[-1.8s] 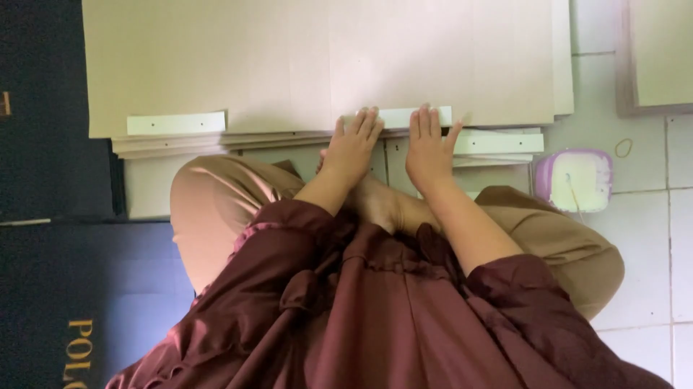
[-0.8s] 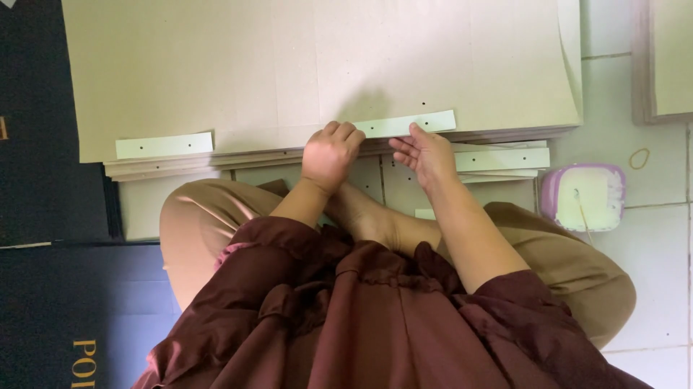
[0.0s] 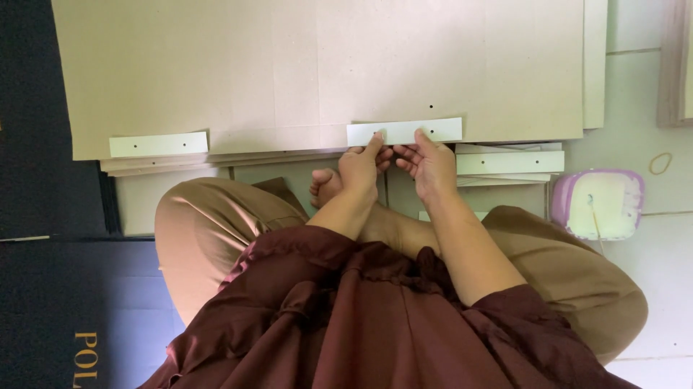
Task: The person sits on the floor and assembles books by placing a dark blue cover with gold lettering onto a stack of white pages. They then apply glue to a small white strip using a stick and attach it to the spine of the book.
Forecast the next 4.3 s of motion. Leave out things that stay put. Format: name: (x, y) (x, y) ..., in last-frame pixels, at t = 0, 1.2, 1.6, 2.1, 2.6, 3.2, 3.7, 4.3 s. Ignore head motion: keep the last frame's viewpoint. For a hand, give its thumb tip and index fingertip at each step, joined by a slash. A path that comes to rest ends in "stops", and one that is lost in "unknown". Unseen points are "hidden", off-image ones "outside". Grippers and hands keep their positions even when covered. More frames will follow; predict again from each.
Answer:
navy POLO paper sheet with cream backing: (323, 70) (326, 68) (321, 52) (295, 49) (360, 44) (379, 16) (398, 43) (376, 39)
left hand: (381, 134)/(380, 144) (337, 122)/(332, 156) (124, 135)/(160, 146) (95, 107)/(80, 84) (203, 91)/(193, 64) (342, 169)/(352, 144) (217, 112)/(229, 111) (265, 102)/(263, 100)
right hand: (419, 129)/(414, 140) (432, 119)/(429, 132) (445, 109)/(439, 125) (426, 127)/(425, 129) (420, 123)/(418, 130) (418, 75)/(435, 41) (426, 91)/(439, 49) (449, 67)/(467, 11)

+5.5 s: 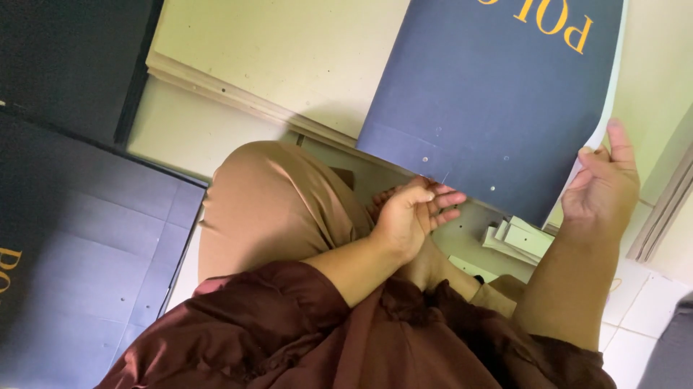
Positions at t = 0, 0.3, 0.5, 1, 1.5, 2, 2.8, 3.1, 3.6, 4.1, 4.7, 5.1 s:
navy POLO paper sheet with cream backing: (509, 97) (513, 99) (505, 101) (511, 99) (510, 101) (510, 80) (542, 40) (547, 14) (541, 16) (543, 14) outside outside
left hand: (433, 197)/(437, 194) (444, 173)/(431, 191) (434, 171)/(424, 191) (396, 178)/(408, 174) (427, 170)/(425, 180) (388, 149)/(412, 156) (416, 73)/(398, 57) (413, 73)/(392, 57) (396, 71)/(394, 53) (413, 67)/(400, 30) (403, 94)/(374, 48) (403, 96)/(372, 49)
right hand: (582, 154)/(616, 128) (578, 158)/(620, 128) (570, 154)/(618, 128) (578, 155)/(624, 129) (571, 154)/(615, 127) (540, 143)/(569, 118) (522, 48)/(550, 15) outside outside outside outside outside

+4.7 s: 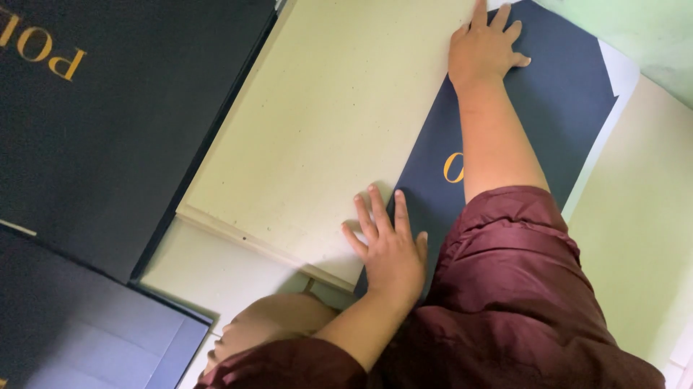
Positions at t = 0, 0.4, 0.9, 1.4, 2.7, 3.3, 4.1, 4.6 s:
navy POLO paper sheet with cream backing: (552, 157) (569, 149) (559, 206) (530, 234) (526, 284) (536, 260) (506, 246) (499, 266)
left hand: (423, 235)/(398, 193) (423, 239)/(397, 194) (406, 224)/(399, 191) (385, 167)/(368, 141) (416, 171)/(391, 138) (400, 244)/(385, 229) (325, 208)/(312, 191) (472, 285)/(464, 280)
right hand: (468, 30)/outside (487, 3)/outside (413, 173)/(420, 148) (423, 193)/(406, 170) (383, 327)/(384, 327) (489, 372)/(488, 348) (610, 365)/(608, 355) (504, 382)/(532, 372)

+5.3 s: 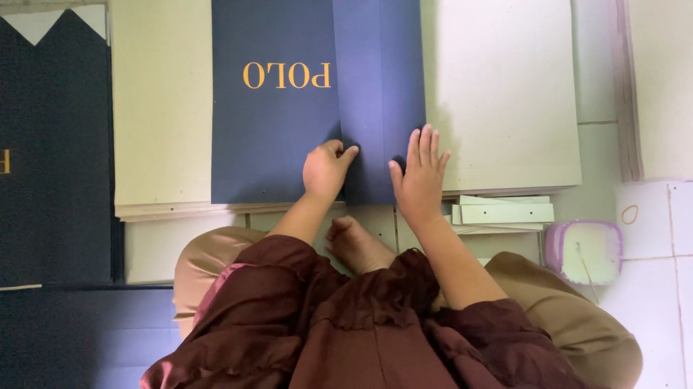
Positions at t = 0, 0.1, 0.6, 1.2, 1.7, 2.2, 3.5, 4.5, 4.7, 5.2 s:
navy POLO paper sheet with cream backing: (319, 97) (318, 98) (316, 99) (319, 98) (318, 70) (315, 63) (306, 75) (307, 108) (304, 112) (312, 122)
left hand: (355, 154)/(345, 160) (358, 153)/(347, 158) (364, 155)/(349, 159) (366, 156)/(352, 158) (371, 158)/(354, 163) (369, 156)/(354, 162) (364, 160)/(351, 169) (369, 170)/(366, 139) (372, 170)/(367, 136) (374, 163)/(367, 129)
right hand: (391, 162)/(415, 132) (399, 160)/(421, 131) (401, 159)/(425, 131) (400, 120)/(423, 85) (391, 31)/outside outside (393, 4)/outside (403, 161)/(414, 130) (408, 182)/(416, 151) (431, 207)/(430, 187)

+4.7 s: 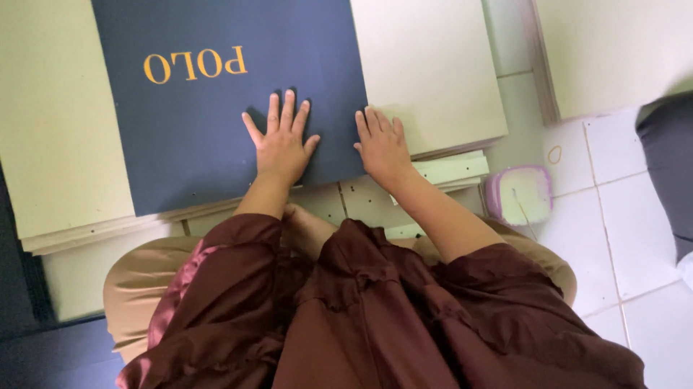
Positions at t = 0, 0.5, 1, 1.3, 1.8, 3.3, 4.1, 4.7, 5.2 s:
navy POLO paper sheet with cream backing: (233, 86) (244, 98) (237, 115) (224, 121) (242, 115) (494, 266) (283, 225) outside (35, 209)
left hand: (318, 138)/(306, 104) (318, 130)/(305, 96) (315, 134)/(305, 101) (311, 135)/(300, 102) (98, 187)/(101, 198) (324, 230)/(317, 197) (157, 269)/(147, 232) outside/(89, 362) outside/(61, 363)
right hand: (356, 145)/(358, 112) (382, 165)/(378, 146) (374, 151)/(388, 164) (375, 169)/(378, 175) (367, 142)/(371, 131) (581, 262)/(588, 287) (434, 196)/(434, 189) (140, 173)/(139, 168) (166, 170)/(172, 169)

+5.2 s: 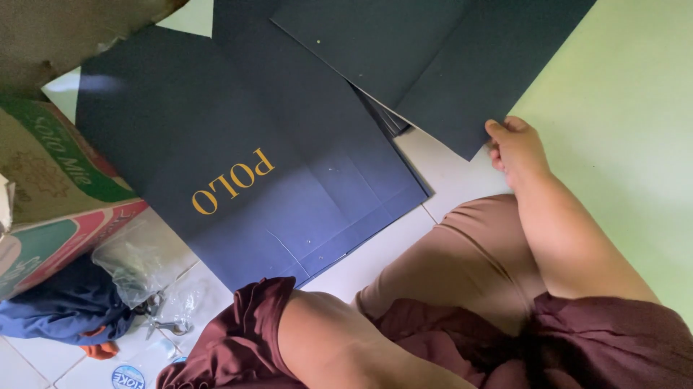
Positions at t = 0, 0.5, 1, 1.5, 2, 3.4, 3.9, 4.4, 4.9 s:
navy POLO paper sheet with cream backing: (444, 49) (440, 51) (433, 41) (445, 27) stops
navy paper sheet with cream backing: (628, 140) (628, 140) (628, 140) (628, 140) (628, 140) (606, 211) (592, 219) (590, 222) (604, 237)
left hand: (370, 194)/(400, 213) (328, 190)/(348, 206) (321, 198)/(338, 215) (544, 328)/(515, 339) (518, 346)/(555, 337) (564, 181)/(583, 172) (568, 192)/(554, 193) (569, 191)/(548, 192) (569, 221)/(572, 207)
right hand: (491, 124)/(492, 128) (460, 116)/(463, 116) (442, 117)/(445, 116) (466, 129)/(463, 129) (638, 313)/(661, 292) outside (579, 257)/(594, 245) (567, 239)/(583, 234) (605, 232)/(601, 232)

